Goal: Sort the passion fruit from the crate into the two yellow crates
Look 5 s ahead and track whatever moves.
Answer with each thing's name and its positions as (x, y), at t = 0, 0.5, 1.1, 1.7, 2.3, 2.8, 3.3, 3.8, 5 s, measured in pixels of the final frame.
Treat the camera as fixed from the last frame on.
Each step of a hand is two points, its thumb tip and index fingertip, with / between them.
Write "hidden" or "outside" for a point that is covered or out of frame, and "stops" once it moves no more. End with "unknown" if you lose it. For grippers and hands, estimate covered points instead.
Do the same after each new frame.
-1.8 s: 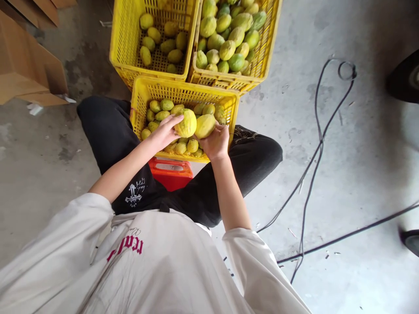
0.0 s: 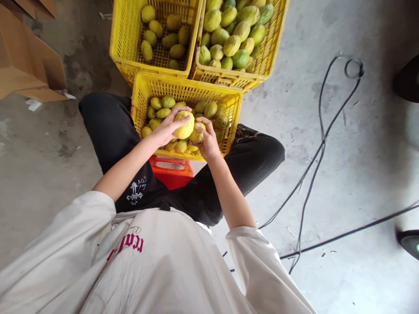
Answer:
yellow oval fruit: (184, 125) (182, 123) (180, 132) (187, 120) (184, 115) (189, 119) (184, 116) (183, 118) (156, 143)
yellow-green oval fruit: (198, 132) (196, 131) (196, 134) (200, 132) (195, 129) (201, 132) (200, 127) (198, 129) (199, 148)
left hand: (193, 113)/(190, 111) (185, 114)/(184, 111) (186, 114)/(180, 120) (194, 119)/(188, 111) (184, 105)/(185, 103) (189, 112)/(189, 108) (181, 108)/(185, 106) (178, 110)/(182, 108) (158, 134)/(158, 137)
right hand: (191, 123)/(197, 121) (191, 124)/(198, 120) (189, 127)/(195, 124) (193, 125)/(200, 120) (197, 122)/(197, 119) (199, 120)/(202, 120) (196, 116)/(202, 119) (200, 121)/(201, 119) (197, 142)/(201, 140)

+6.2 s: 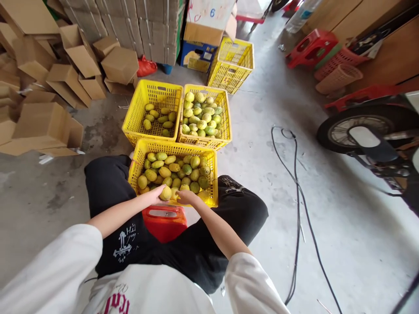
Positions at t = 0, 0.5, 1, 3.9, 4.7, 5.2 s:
yellow oval fruit: (166, 193) (164, 137) (164, 105) hidden hidden hidden
large green-yellow fruit: hidden hidden hidden hidden (171, 169) (184, 148)
left hand: (168, 184)/(166, 187) (147, 140)/(155, 136) (172, 210)/(174, 204) unknown
right hand: (169, 195)/(172, 194) (178, 197)/(179, 193) (178, 200)/(179, 194) (146, 193)/(152, 183) (164, 174)/(166, 165) (181, 144)/(173, 151)

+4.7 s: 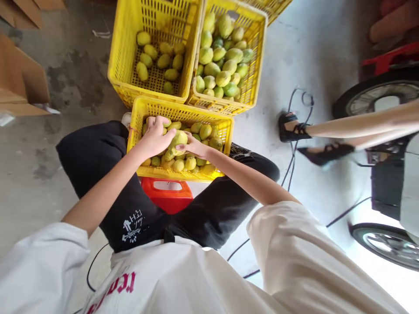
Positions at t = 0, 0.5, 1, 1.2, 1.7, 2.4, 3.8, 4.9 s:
large ridged yellow fruit: hidden (184, 132) (173, 134) (181, 133) (183, 137) (184, 133) (184, 128) (182, 129)
large green-yellow fruit: (178, 141) (204, 117) (216, 126) (218, 134) (203, 137) (203, 142) (202, 135) (204, 134)
left hand: (170, 131)/(168, 123) (194, 116)/(192, 119) (176, 119)/(181, 120) (188, 117)/(190, 113) (188, 123)/(187, 125) (185, 119)/(186, 119) (188, 117)/(182, 117) (187, 120)/(190, 119)
right hand: (171, 148)/(172, 136) (204, 112)/(185, 119) (214, 127)/(214, 115) (218, 130)/(217, 123) (204, 118)/(193, 125) (202, 129)/(198, 129) (209, 131)/(204, 124) (207, 124)/(203, 123)

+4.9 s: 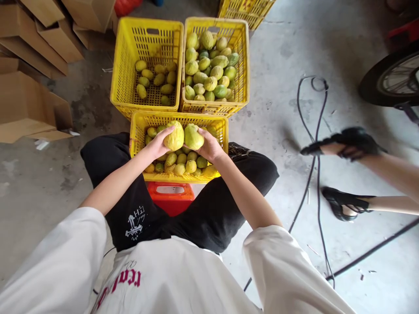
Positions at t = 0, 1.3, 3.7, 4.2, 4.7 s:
large ridged yellow fruit: (174, 135) (174, 141) (174, 147) (172, 156) (173, 149)
large green-yellow fruit: (194, 137) (192, 144) (189, 148) (187, 156) (190, 151)
left hand: (176, 126)/(180, 125) (182, 133)/(177, 129) (181, 143)/(176, 137) (179, 151)/(175, 146) (184, 139)/(178, 141)
right hand: (193, 127)/(192, 127) (181, 139)/(189, 133) (175, 144)/(182, 139) (176, 154)/(180, 147) (179, 144)/(185, 142)

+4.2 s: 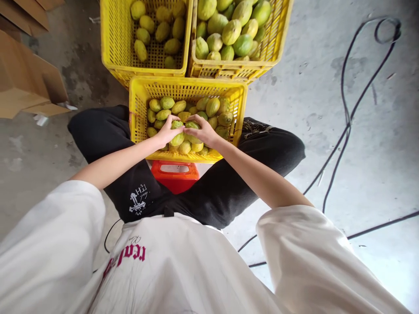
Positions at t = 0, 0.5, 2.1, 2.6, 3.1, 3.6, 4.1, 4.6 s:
large ridged yellow fruit: (176, 133) (177, 124) hidden (184, 140) (181, 130) (181, 129) (180, 119) (182, 117)
large green-yellow fruit: (192, 133) (196, 127) (201, 137) (199, 143) (198, 134) (200, 131) (203, 121) (203, 119)
left hand: (184, 127)/(180, 121) (189, 112)/(182, 115) unknown
right hand: (180, 131)/(185, 123) (184, 118)/(191, 116) (189, 119)/(196, 127) (191, 127)/(196, 135) (190, 123)/(196, 126) (186, 119)/(188, 122) (199, 118)/(200, 120) (194, 111)/(201, 109)

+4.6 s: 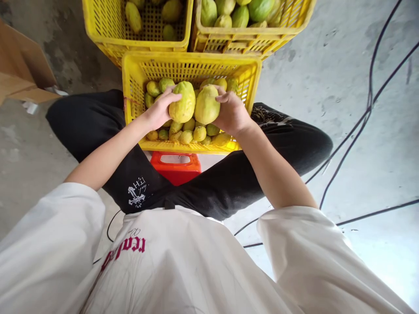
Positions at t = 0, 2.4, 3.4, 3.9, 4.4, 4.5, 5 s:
large ridged yellow fruit: (182, 102) (173, 114) (177, 110) (177, 106) (178, 95) (173, 113) (163, 149)
large green-yellow fruit: (207, 105) (191, 117) (198, 115) (197, 114) (210, 105) (204, 127) (203, 147)
left hand: (178, 94)/(190, 86) (179, 97)/(175, 100) (176, 97)/(182, 96) (187, 94)/(184, 99) (171, 82)/(181, 84) (169, 99)/(174, 103) (151, 136)/(166, 133)
right hand: (197, 96)/(204, 92) (183, 113)/(191, 110) (193, 100)/(196, 103) (184, 91)/(192, 101) (213, 99)/(208, 94) (209, 125)/(205, 115) (213, 141)/(203, 137)

